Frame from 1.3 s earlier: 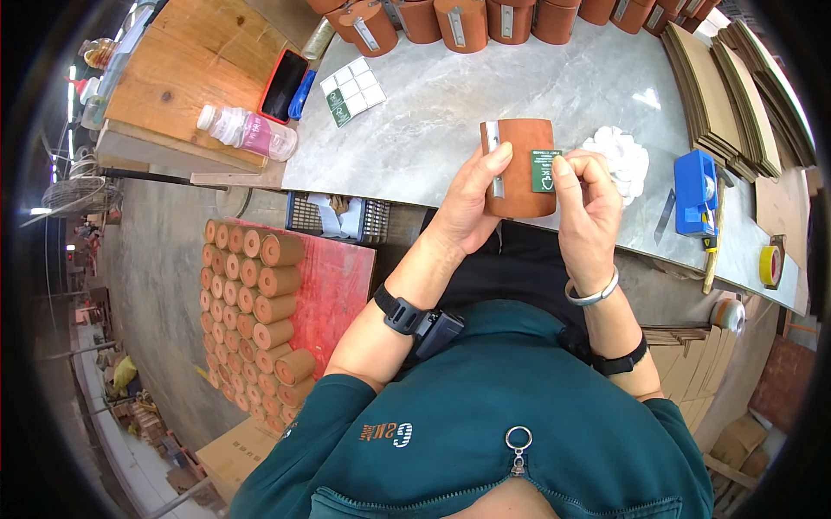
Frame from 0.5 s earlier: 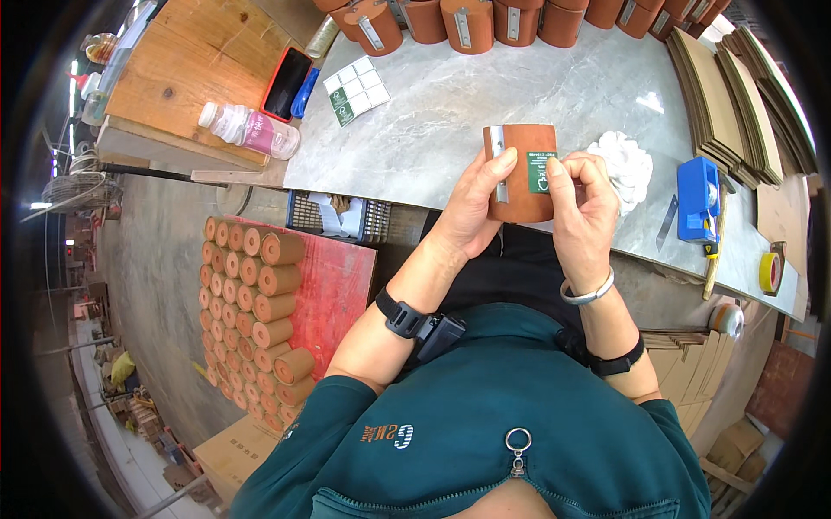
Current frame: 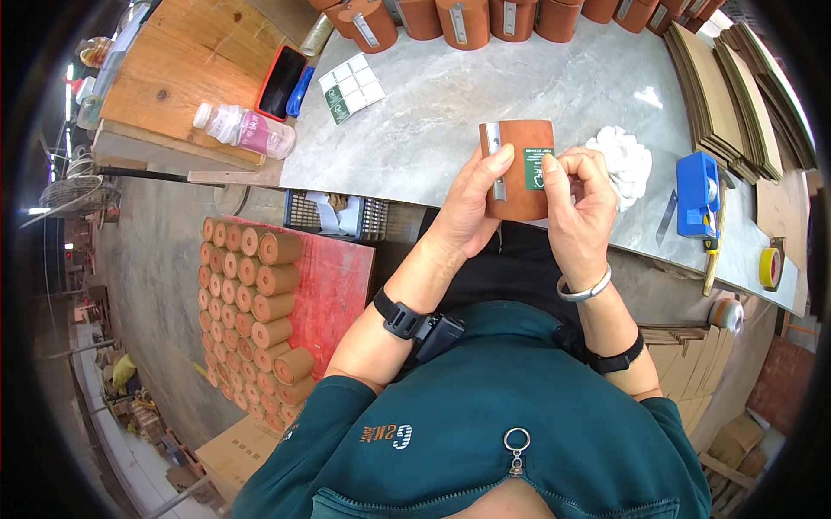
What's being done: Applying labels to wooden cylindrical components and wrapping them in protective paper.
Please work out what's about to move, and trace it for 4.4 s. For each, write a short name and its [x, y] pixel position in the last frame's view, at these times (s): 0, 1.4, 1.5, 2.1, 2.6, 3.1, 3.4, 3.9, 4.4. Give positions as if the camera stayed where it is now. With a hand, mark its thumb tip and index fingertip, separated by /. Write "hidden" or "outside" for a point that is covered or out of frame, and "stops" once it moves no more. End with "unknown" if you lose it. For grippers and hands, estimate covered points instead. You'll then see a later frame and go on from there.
brown wooden cylinder with metal strips: [518, 169] [536, 162] [532, 161] [554, 176] [574, 204] [488, 198] [418, 196] [432, 194] [494, 195]
green label sticker: [536, 169] [562, 153] [560, 150] [573, 160] [582, 199] [478, 192] [406, 190] [420, 189] [500, 194]
brown cardboard wrapping strip: [708, 88] [708, 88] [708, 88] [708, 88] [708, 88] [708, 88] [706, 84] [719, 87] [535, 150]
left hand: [501, 145]/[530, 140] [546, 177]/[542, 131] [541, 176]/[539, 128] [546, 161]/[562, 137] [567, 223]/[571, 174] [475, 202]/[509, 183] [399, 205]/[435, 176] [412, 199]/[448, 169] [473, 204]/[509, 168]
right hand: [545, 163]/[551, 175] [569, 165]/[575, 180] [568, 160]/[573, 169] [565, 154]/[570, 135] [579, 171]/[570, 158] [655, 145]/[674, 126] [704, 115]/[730, 125] [713, 122]/[741, 132] [561, 254]/[592, 201]

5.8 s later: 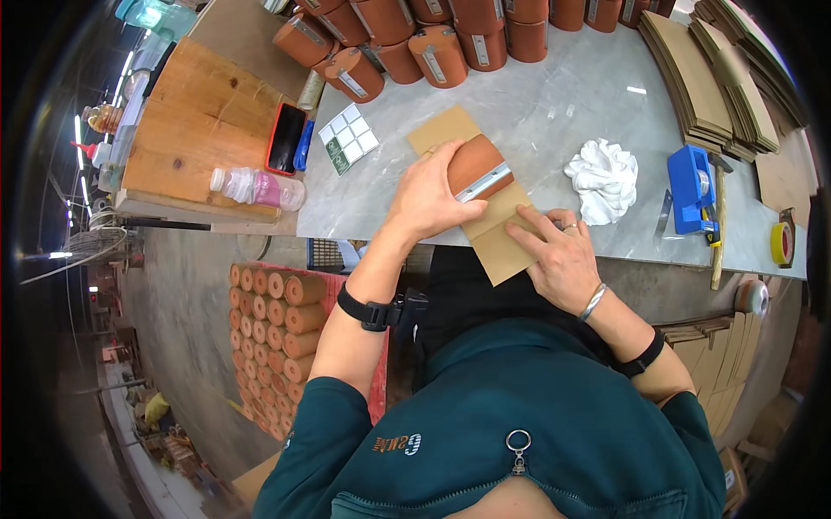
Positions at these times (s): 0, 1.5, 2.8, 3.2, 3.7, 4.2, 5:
brown wooden cylinder with metal strips: [475, 170] [472, 163] [475, 164] [478, 165] [477, 188] [483, 156] [488, 202]
brown cardboard wrapping strip: [483, 208] [466, 181] [466, 173] [469, 180] [456, 170] [464, 157] [492, 216]
left hand: [479, 204]/[460, 143] [453, 147]/[473, 143] [476, 185]/[468, 160] [461, 171]/[469, 157] [470, 170]/[480, 165] [431, 164]/[431, 157] [500, 214]/[488, 184]
right hand: [541, 260]/[516, 228] [492, 170]/[497, 157] [482, 171]/[492, 156] [489, 144]/[493, 133] [488, 185]/[490, 156] [468, 182]/[467, 128] [485, 192]/[485, 185]

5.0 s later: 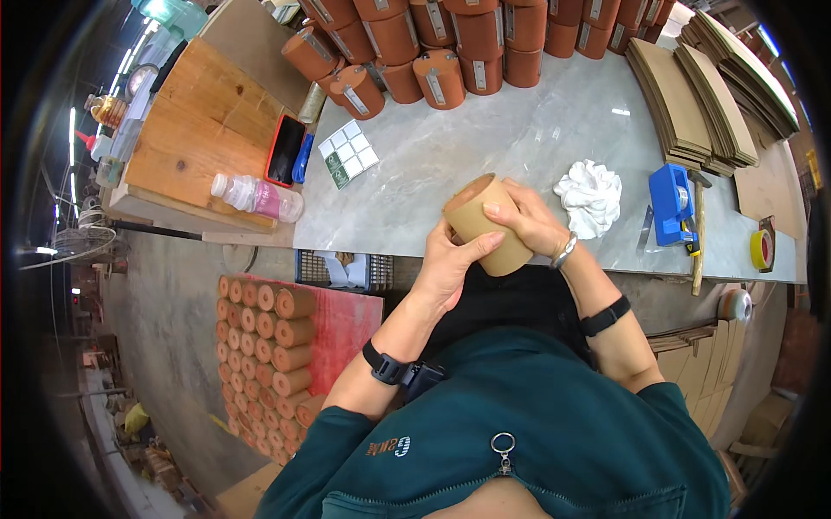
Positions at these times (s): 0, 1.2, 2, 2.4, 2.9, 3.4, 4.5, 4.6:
brown wooden cylinder with metal strips: [483, 218] [513, 239] [540, 212] [634, 186] [667, 181] [668, 182] [632, 194] [610, 199]
brown cardboard wrapping strip: [490, 230] [504, 231] [540, 215] [633, 188] [667, 182] [668, 183] [631, 195] [610, 201]
left hand: [496, 229]/[483, 201] [497, 239]/[496, 190] [549, 241]/[525, 176] [648, 209]/[638, 162] [678, 188]/[670, 168] [679, 191]/[671, 169] [640, 224]/[633, 165] [618, 233]/[618, 173]
right hand: [482, 209]/[479, 202] [537, 216]/[518, 195] [545, 251]/[580, 186] [685, 232]/[695, 221] [668, 210]/[660, 224] [669, 247]/[660, 259] [641, 209]/[648, 224] [619, 213]/[635, 223]

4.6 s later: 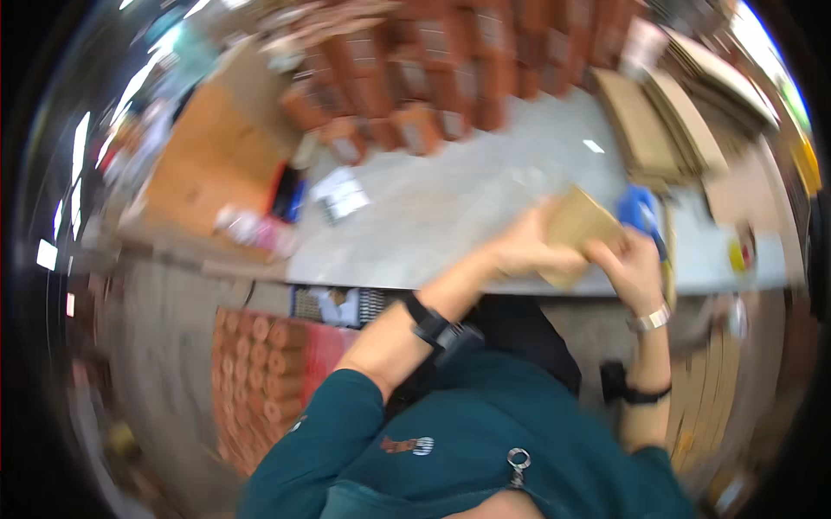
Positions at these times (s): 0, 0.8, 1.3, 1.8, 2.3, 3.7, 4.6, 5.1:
brown wooden cylinder with metal strips: [578, 234] [435, 299] [467, 270] [470, 232] [414, 220] [301, 416] hidden hidden
brown cardboard wrapping strip: [578, 235] [437, 295] [468, 267] [463, 223] [416, 223] [305, 417] hidden hidden
left hand: [583, 262]/[586, 210] [434, 276]/[463, 253] [450, 258]/[484, 248] [449, 196]/[491, 206] [428, 244]/[461, 248] [319, 392]/[310, 421] [325, 406]/[324, 405] [365, 187]/[342, 172]
right hand: [587, 246]/[604, 254] [462, 266]/[462, 235] [494, 233]/[491, 231] [477, 245]/[491, 200] [433, 232]/[436, 177] [434, 310]/[419, 259] [551, 241]/[562, 202] [542, 253]/[551, 229]

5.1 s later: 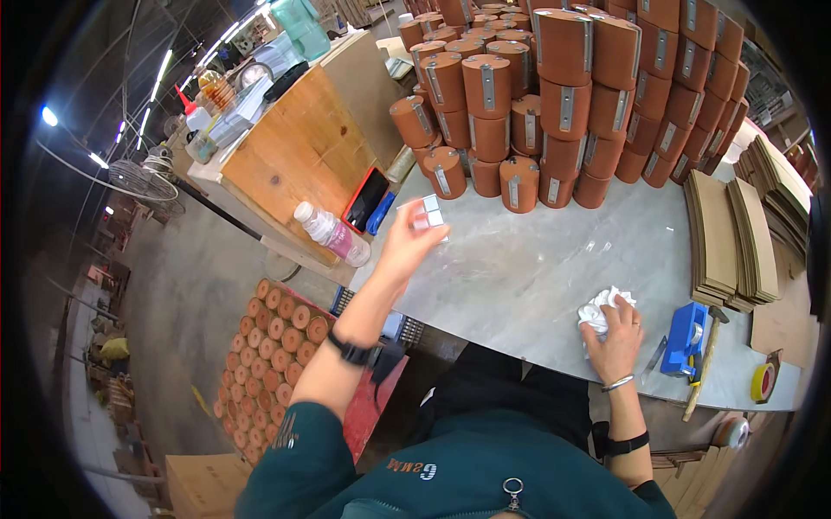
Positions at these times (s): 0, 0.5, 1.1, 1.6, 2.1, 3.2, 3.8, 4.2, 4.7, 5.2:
white cloth rag: [604, 311] [597, 338] [534, 294] [600, 328] [601, 342] hidden hidden hidden hidden [624, 272]
brown wooden cylinder with metal strips: [444, 173] [440, 176] [526, 321] [549, 305] [560, 304] [568, 282] [573, 277] [575, 273] [578, 269] [565, 285]
left hand: [444, 226]/[422, 202] [460, 179]/[430, 166] [544, 345]/[538, 301] [547, 336]/[538, 258] [549, 333]/[561, 277] [572, 307]/[564, 281] [591, 291]/[589, 272] [596, 293]/[591, 275] [584, 296]/[585, 280] [563, 303]/[557, 274]
right hand: [590, 329]/[605, 308] [586, 355]/[600, 342] [539, 312]/[533, 287] [618, 337]/[635, 317] [603, 364]/[613, 325] [628, 324]/[637, 307] [606, 322]/[621, 300] [609, 322]/[624, 300] [620, 315]/[630, 296] [638, 316]/[645, 301]

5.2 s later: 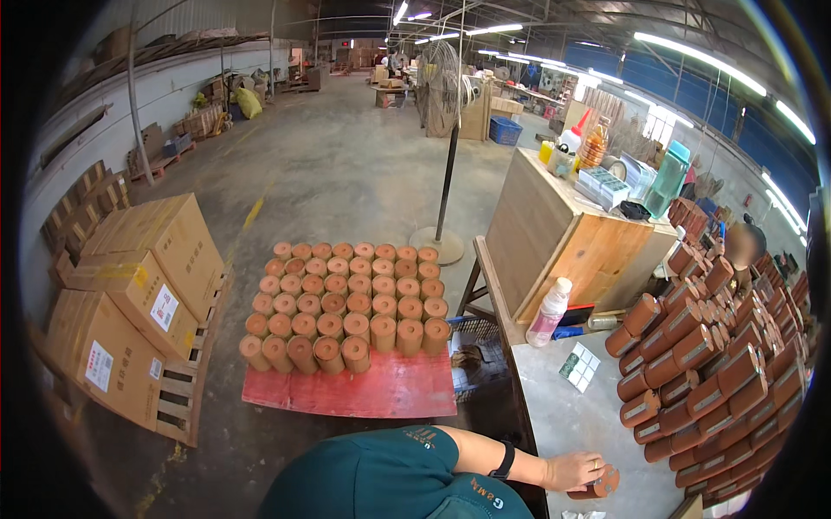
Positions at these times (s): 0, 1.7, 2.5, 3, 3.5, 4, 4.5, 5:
white cloth rag: [584, 515] hidden [575, 518] outside outside outside [589, 487] [567, 502]
left hand: [582, 490]/[603, 472] [575, 495]/[594, 488] [599, 488]/[604, 475] [592, 488]/[611, 473] [585, 497]/[602, 478] [581, 500]/[612, 468] [570, 491]/[594, 481] [564, 501]/[574, 508]
right hand: outside outside outside outside outside outside [573, 495]/[594, 482] [562, 506]/[583, 496]

